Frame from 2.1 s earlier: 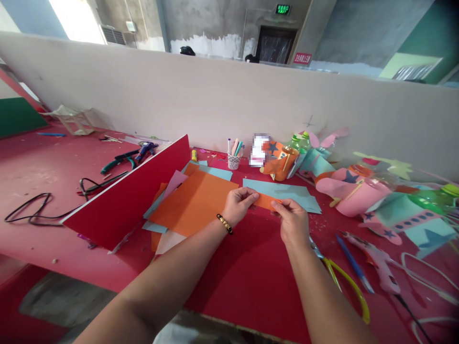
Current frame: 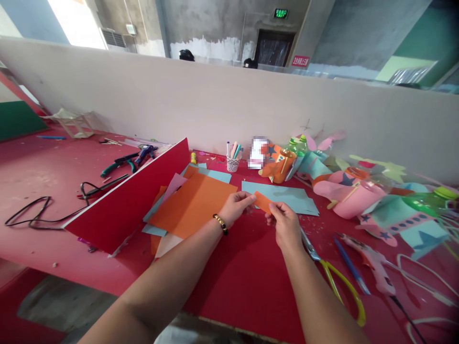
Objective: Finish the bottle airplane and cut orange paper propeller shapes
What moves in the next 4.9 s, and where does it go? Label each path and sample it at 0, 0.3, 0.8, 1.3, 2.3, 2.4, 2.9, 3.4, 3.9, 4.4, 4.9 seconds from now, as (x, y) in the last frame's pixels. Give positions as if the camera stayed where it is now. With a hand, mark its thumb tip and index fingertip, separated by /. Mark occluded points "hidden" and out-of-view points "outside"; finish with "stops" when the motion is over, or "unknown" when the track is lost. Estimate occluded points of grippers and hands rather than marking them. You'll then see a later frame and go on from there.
small folded orange paper strip: (263, 203) (261, 203) (262, 201) (259, 202) (263, 207) (262, 207) (260, 208) (243, 197) (247, 205) (248, 206) (255, 208)
left hand: (256, 195)/(254, 203) (256, 197)/(252, 205) (258, 199)/(253, 202) (261, 202)/(256, 205) (260, 211)/(253, 213) (260, 209)/(254, 212) (257, 206)/(255, 210) (244, 197)/(241, 200) (248, 200)/(238, 202) (241, 194)/(234, 199) (242, 196)/(235, 196)
right hand: (271, 203)/(270, 208) (269, 204)/(269, 210) (268, 205)/(268, 206) (257, 211)/(259, 213) (276, 202)/(274, 206) (273, 202)/(272, 206) (267, 206)/(271, 202) (258, 215)/(258, 205) (252, 215)/(258, 211) (259, 217)/(264, 217) (267, 219)/(272, 218)

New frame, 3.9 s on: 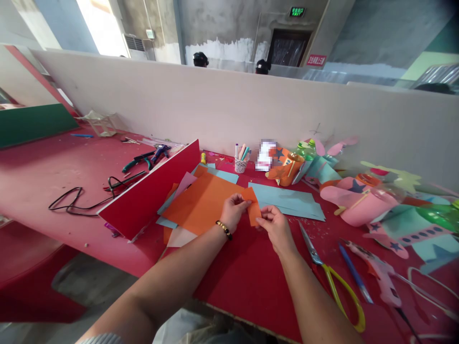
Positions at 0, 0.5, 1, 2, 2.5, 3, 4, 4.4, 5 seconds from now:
small folded orange paper strip: (252, 205) (253, 206) (259, 208) (257, 213) (257, 210) (258, 211) (255, 209) (259, 211) (259, 218)
scissors with yellow and red handles: (323, 267) (323, 267) (323, 267) (323, 267) (323, 267) (323, 267) (323, 267) (322, 270) (294, 274)
left hand: (253, 200)/(243, 202) (246, 195)/(240, 199) (247, 197)/(241, 197) (253, 201)/(243, 200) (253, 200)/(244, 199) (256, 204)/(250, 204) (259, 206)/(259, 206) (261, 210)/(261, 209) (264, 216)/(264, 214)
right hand: (256, 215)/(262, 212) (263, 218)/(267, 217) (270, 220)/(275, 219) (262, 216)/(266, 207) (262, 215)/(265, 207) (261, 213)/(262, 211) (286, 224)/(287, 225) (333, 297)/(331, 280) (302, 293)/(292, 287)

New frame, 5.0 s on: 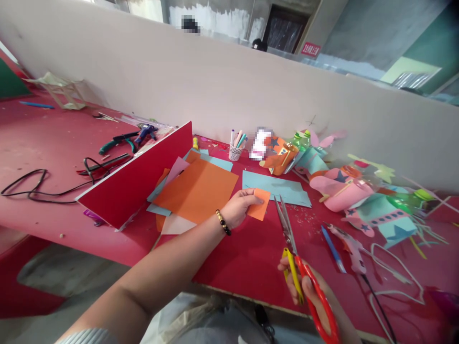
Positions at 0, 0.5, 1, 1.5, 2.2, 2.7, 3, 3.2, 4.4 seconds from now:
small folded orange paper strip: (260, 204) (261, 208) (262, 211) (260, 212) (258, 219) (257, 227) (256, 229) (256, 230) (248, 223)
scissors with yellow and red handles: (293, 254) (285, 248) (286, 249) (289, 251) (297, 261) (305, 267) (311, 271) (311, 271) (305, 246)
left hand: (265, 203)/(264, 201) (267, 206)/(268, 204) (269, 208)/(269, 207) (269, 211)/(268, 210) (266, 220)/(269, 219) (265, 229)/(267, 229) (264, 234)/(268, 234) (264, 236)/(268, 235) (254, 228)/(251, 223)
right hand: (299, 270)/(287, 265) (288, 262)/(279, 261) (288, 261)/(281, 264) (296, 266)/(285, 271) (311, 280)/(298, 287) unknown

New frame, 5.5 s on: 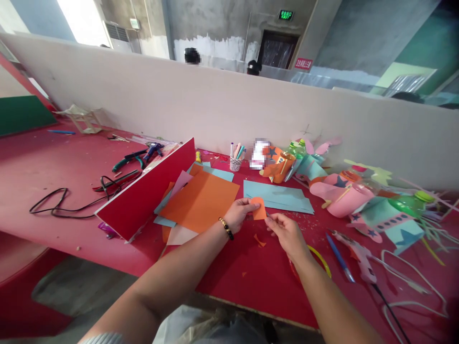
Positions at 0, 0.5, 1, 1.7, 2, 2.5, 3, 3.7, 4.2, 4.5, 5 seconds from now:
small folded orange paper strip: (258, 208) (266, 209) (277, 193) stops
large orange paper sheet: (199, 202) (199, 202) (199, 202) (199, 202) (199, 202) (203, 201) (204, 203) (243, 221) (265, 232) (264, 230) (264, 228)
left hand: (261, 205)/(255, 208) (257, 201)/(254, 204) (257, 202)/(253, 205) (246, 193)/(245, 189) (212, 235)/(219, 215) (203, 235)/(215, 228) (212, 232)/(216, 228) (256, 260)/(255, 261) (238, 255)/(239, 256) (239, 247)/(234, 247) (237, 243)/(230, 242)
right hand: (267, 218)/(267, 222) (272, 212)/(274, 218) (280, 196)/(281, 198) (278, 215)/(281, 216) (287, 280)/(286, 269) (312, 283)/(314, 265) (284, 273)/(284, 248) (271, 264)/(264, 257) (295, 274)/(293, 278) (292, 263)/(293, 269) (289, 258)/(291, 263)

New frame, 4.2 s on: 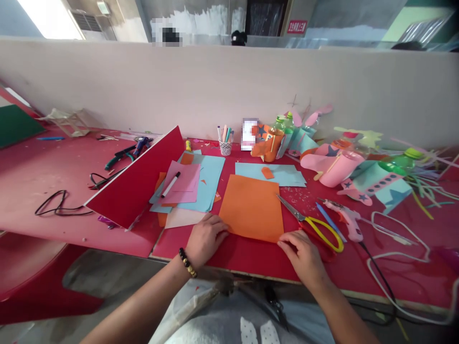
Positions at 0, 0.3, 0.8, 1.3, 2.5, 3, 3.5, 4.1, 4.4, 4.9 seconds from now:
left hand: (228, 230)/(229, 231) (229, 223)/(225, 224) (227, 220)/(222, 220) (227, 220)/(222, 220) (258, 247)/(264, 227) unknown
right hand: (281, 240)/(280, 244) (279, 232)/(281, 237) (278, 228)/(280, 232) (276, 227)/(279, 230) (277, 227)/(280, 231) (277, 228)/(279, 231) (277, 228)/(278, 230) (248, 262)/(253, 228) (254, 263)/(262, 230) (266, 264)/(276, 233)

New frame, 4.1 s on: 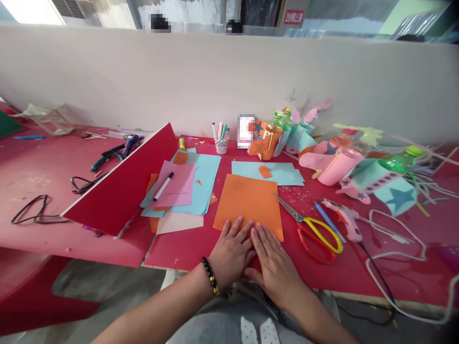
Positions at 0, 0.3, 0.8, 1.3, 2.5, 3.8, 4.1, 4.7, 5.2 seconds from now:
scissors with yellow and red handles: (303, 221) (303, 221) (303, 221) (303, 221) (303, 221) (303, 221) (303, 221) (293, 233) (282, 247)
large orange paper sheet: (249, 205) (249, 205) (248, 207) (248, 207) (245, 210) (270, 180) (261, 182) (254, 172) (246, 167)
left hand: (254, 251)/(261, 233) (246, 250)/(253, 231) (224, 244)/(228, 227) (223, 237)/(227, 230) (215, 217)/(220, 222) (237, 195)/(236, 175) (236, 193)/(235, 174) (233, 188)/(232, 169) (232, 191)/(225, 163)
right hand: (247, 268)/(251, 232) (252, 269)/(260, 233) (265, 270)/(274, 236) (267, 269)/(276, 237) (277, 235)/(279, 215) (299, 217)/(312, 198) (315, 237)/(311, 223) unknown

